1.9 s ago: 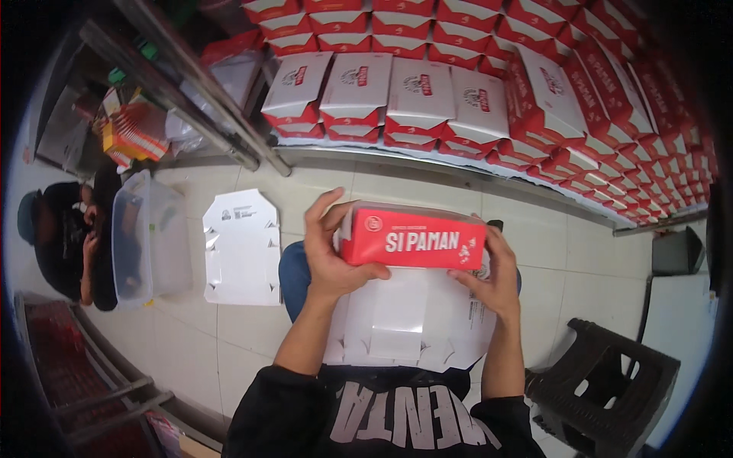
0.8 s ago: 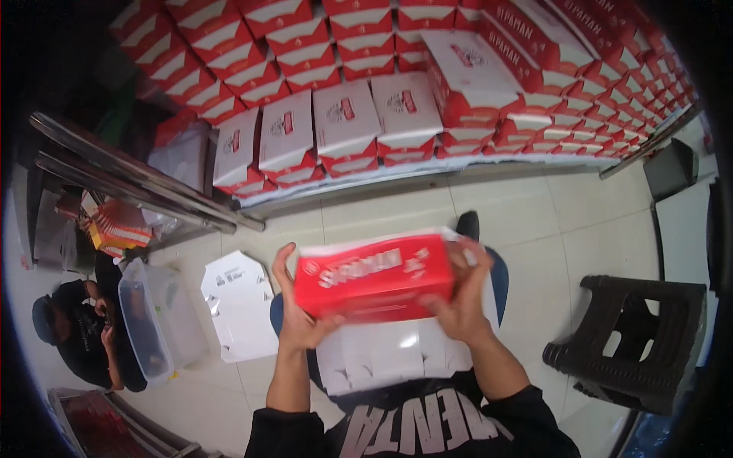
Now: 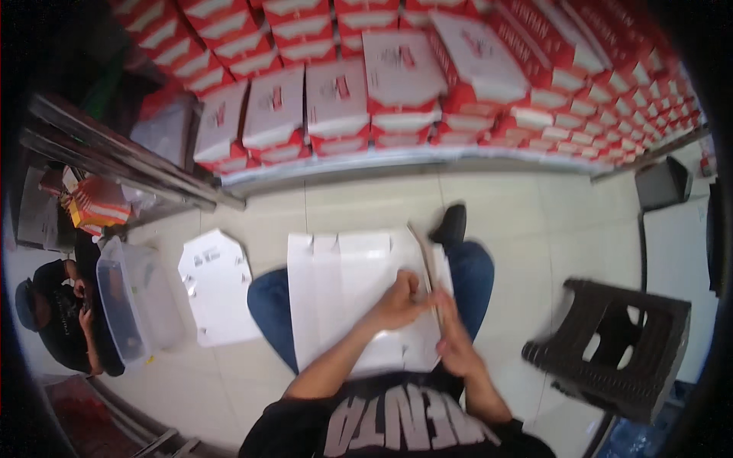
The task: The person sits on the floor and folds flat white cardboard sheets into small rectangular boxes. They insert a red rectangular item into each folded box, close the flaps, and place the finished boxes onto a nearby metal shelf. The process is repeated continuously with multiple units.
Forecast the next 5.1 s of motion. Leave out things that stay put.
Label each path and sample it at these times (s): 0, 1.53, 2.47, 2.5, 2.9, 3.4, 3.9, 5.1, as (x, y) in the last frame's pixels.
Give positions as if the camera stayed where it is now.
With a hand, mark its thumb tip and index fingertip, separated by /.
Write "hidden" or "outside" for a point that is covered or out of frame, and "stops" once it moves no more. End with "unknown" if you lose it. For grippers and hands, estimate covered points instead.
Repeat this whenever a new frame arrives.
red and white cardboard box: (369, 292) (378, 279) (397, 240) (403, 230) (406, 197) (394, 248) (383, 275) (389, 270)
left hand: (436, 296)/(418, 283) (376, 346)/(381, 334) (326, 312)/(310, 283) (327, 313)/(317, 285) (376, 258)/(377, 239) (365, 310)/(379, 298) (380, 317)/(381, 315) (375, 334)/(363, 333)
right hand: (429, 345)/(447, 287) (408, 320)/(412, 298) (453, 264)/(465, 226) (455, 257)/(464, 222) (425, 285)/(418, 266) (431, 311)/(424, 303) (417, 328)/(410, 321) (408, 316)/(421, 310)

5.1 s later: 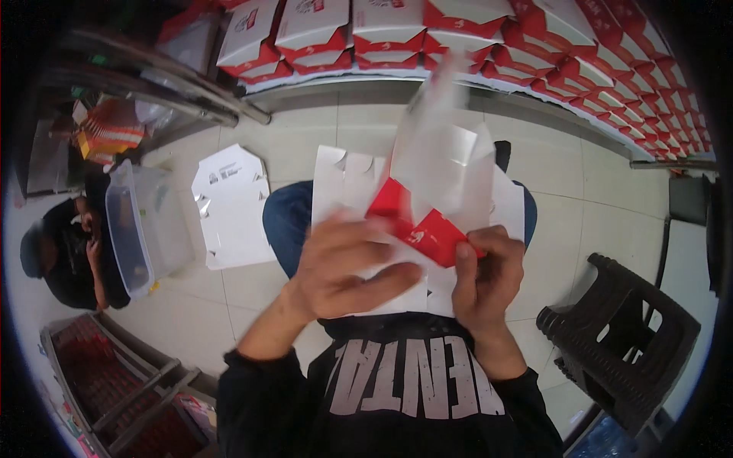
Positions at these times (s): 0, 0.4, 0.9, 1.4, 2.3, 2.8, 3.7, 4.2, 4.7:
red and white cardboard box: (435, 189) (378, 193) (356, 207) (410, 202) (349, 185) (351, 197) outside (390, 6) (390, 6)
red and white cardboard box: (418, 286) (418, 286) (418, 286) (418, 286) (418, 286) (418, 286) (422, 232) (423, 234) (437, 215)
left hand: (411, 262)/(401, 257) (376, 238)/(315, 212) (291, 229)/(267, 193) (387, 260)/(371, 223) (376, 200)/(328, 136) (353, 216)/(318, 181) (417, 49)/outside (438, 212)/(442, 231) (378, 279)/(393, 268)
right hand: (452, 244)/(468, 239) (485, 191)/(464, 180) (459, 200)/(451, 202) (494, 198)/(513, 162) (440, 227)/(530, 144) (494, 219)/(481, 175) (485, 252)/(509, 246) (463, 291)/(505, 261) (499, 283)/(482, 273)

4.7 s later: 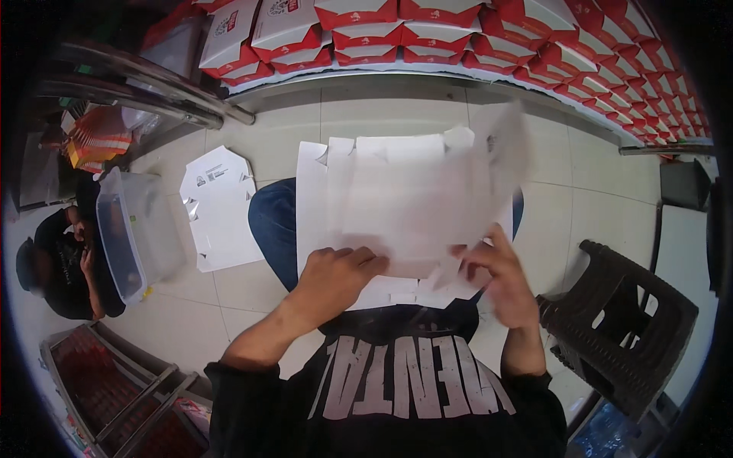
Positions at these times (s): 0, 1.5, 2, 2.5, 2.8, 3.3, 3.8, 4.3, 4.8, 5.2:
red and white cardboard box: (418, 206) (399, 182) (385, 194) (368, 193) (372, 187) (359, 199) (375, 178) (385, 147) (409, 153) (362, 156)
left hand: (363, 273)/(378, 261) (327, 236)/(287, 173) (363, 252)/(365, 245) (392, 246)/(383, 236) (347, 245)/(349, 235) (341, 251)/(347, 247) (386, 247)/(366, 212) (395, 225)/(369, 201) (390, 201)/(373, 164) (366, 194)/(302, 133)
right hand: (484, 271)/(466, 262) (471, 219)/(471, 182) (433, 277)/(425, 266) (422, 248)/(423, 240) (424, 232)/(437, 229) (400, 244)/(420, 240) (423, 226)/(436, 212) (456, 186)/(475, 136) (422, 193)/(443, 162) (415, 201)/(478, 123)

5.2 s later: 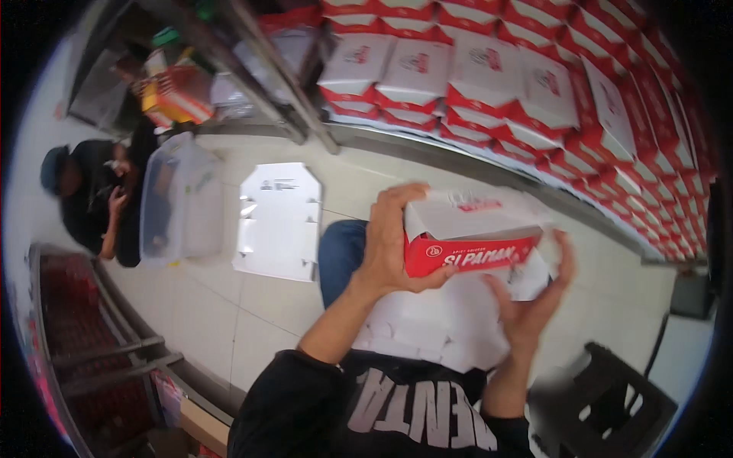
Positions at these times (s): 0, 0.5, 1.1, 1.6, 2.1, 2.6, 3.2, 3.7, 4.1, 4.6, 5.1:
red and white cardboard box: (472, 235) (439, 240) (438, 267) (453, 249) (418, 53) (403, 55) stops
red and white cardboard box: (429, 321) (429, 321) (429, 321) (429, 321) (448, 284) stops
left hand: (450, 261)/(419, 194) (429, 266)/(399, 225) (403, 274)/(374, 242) (428, 269)/(400, 205) (451, 127)/(458, 88) (478, 286)/(472, 296) (470, 285)/(459, 306) (457, 288)/(462, 274) stops
right hand: (483, 277)/(550, 232) (510, 272)/(507, 231) (508, 265)/(517, 259) (489, 279)/(527, 255) (507, 322)/(533, 316) (508, 326)/(536, 311) (492, 329)/(500, 329) (489, 297)/(494, 285) (483, 289)/(487, 277) stops

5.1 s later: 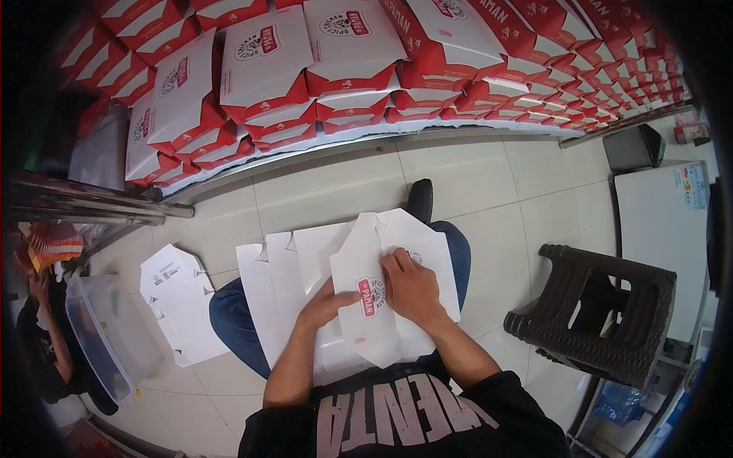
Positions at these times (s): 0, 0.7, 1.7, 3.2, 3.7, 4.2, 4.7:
red and white cardboard box: (357, 293) (357, 292) (357, 293) (349, 288) (361, 288) (332, 298) (342, 301)
left hand: (359, 295)/(364, 274) (358, 295)/(363, 275) (357, 297)/(356, 270) (366, 343)/(379, 303) (345, 336)/(348, 330) (354, 326)/(352, 325) (365, 347)/(363, 337)
right hand: (389, 277)/(387, 261) (389, 277)/(387, 263) (389, 277)/(387, 261) (391, 329)/(391, 305) (431, 314)/(419, 313) (391, 317)/(378, 310) (391, 310)/(395, 281)

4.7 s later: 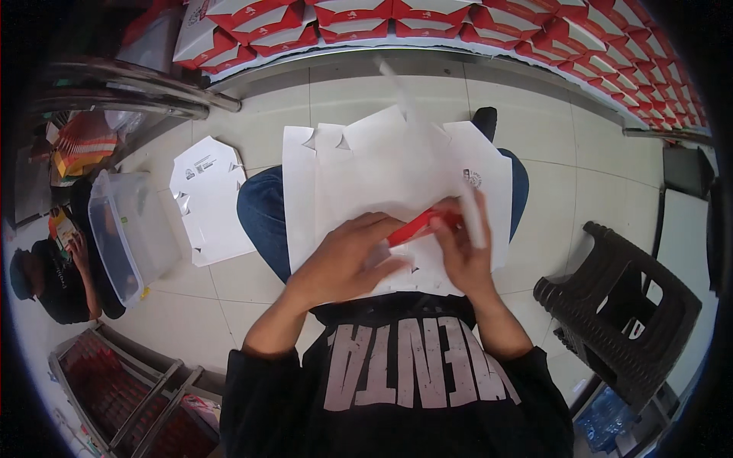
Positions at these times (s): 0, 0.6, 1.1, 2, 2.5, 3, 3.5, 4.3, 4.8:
red and white cardboard box: (395, 183) (404, 168) (398, 153) (365, 181) (354, 170) (358, 139) (384, 149) (439, 131) (385, 156)
left hand: (404, 254)/(403, 242) (404, 223)/(406, 215) (332, 211)/(251, 142) (371, 235)/(375, 233) (330, 233)/(335, 227) (351, 241)/(353, 224) (399, 200)/(352, 156) (407, 190)/(388, 149) (339, 191)/(287, 126)
right hand: (440, 221)/(450, 189) (426, 232)/(430, 198) (476, 218)/(471, 166) (418, 259)/(408, 250) (418, 221)/(428, 211) (397, 224)/(406, 218) (411, 214)/(413, 203) (432, 187)/(461, 158) (434, 186)/(475, 91)

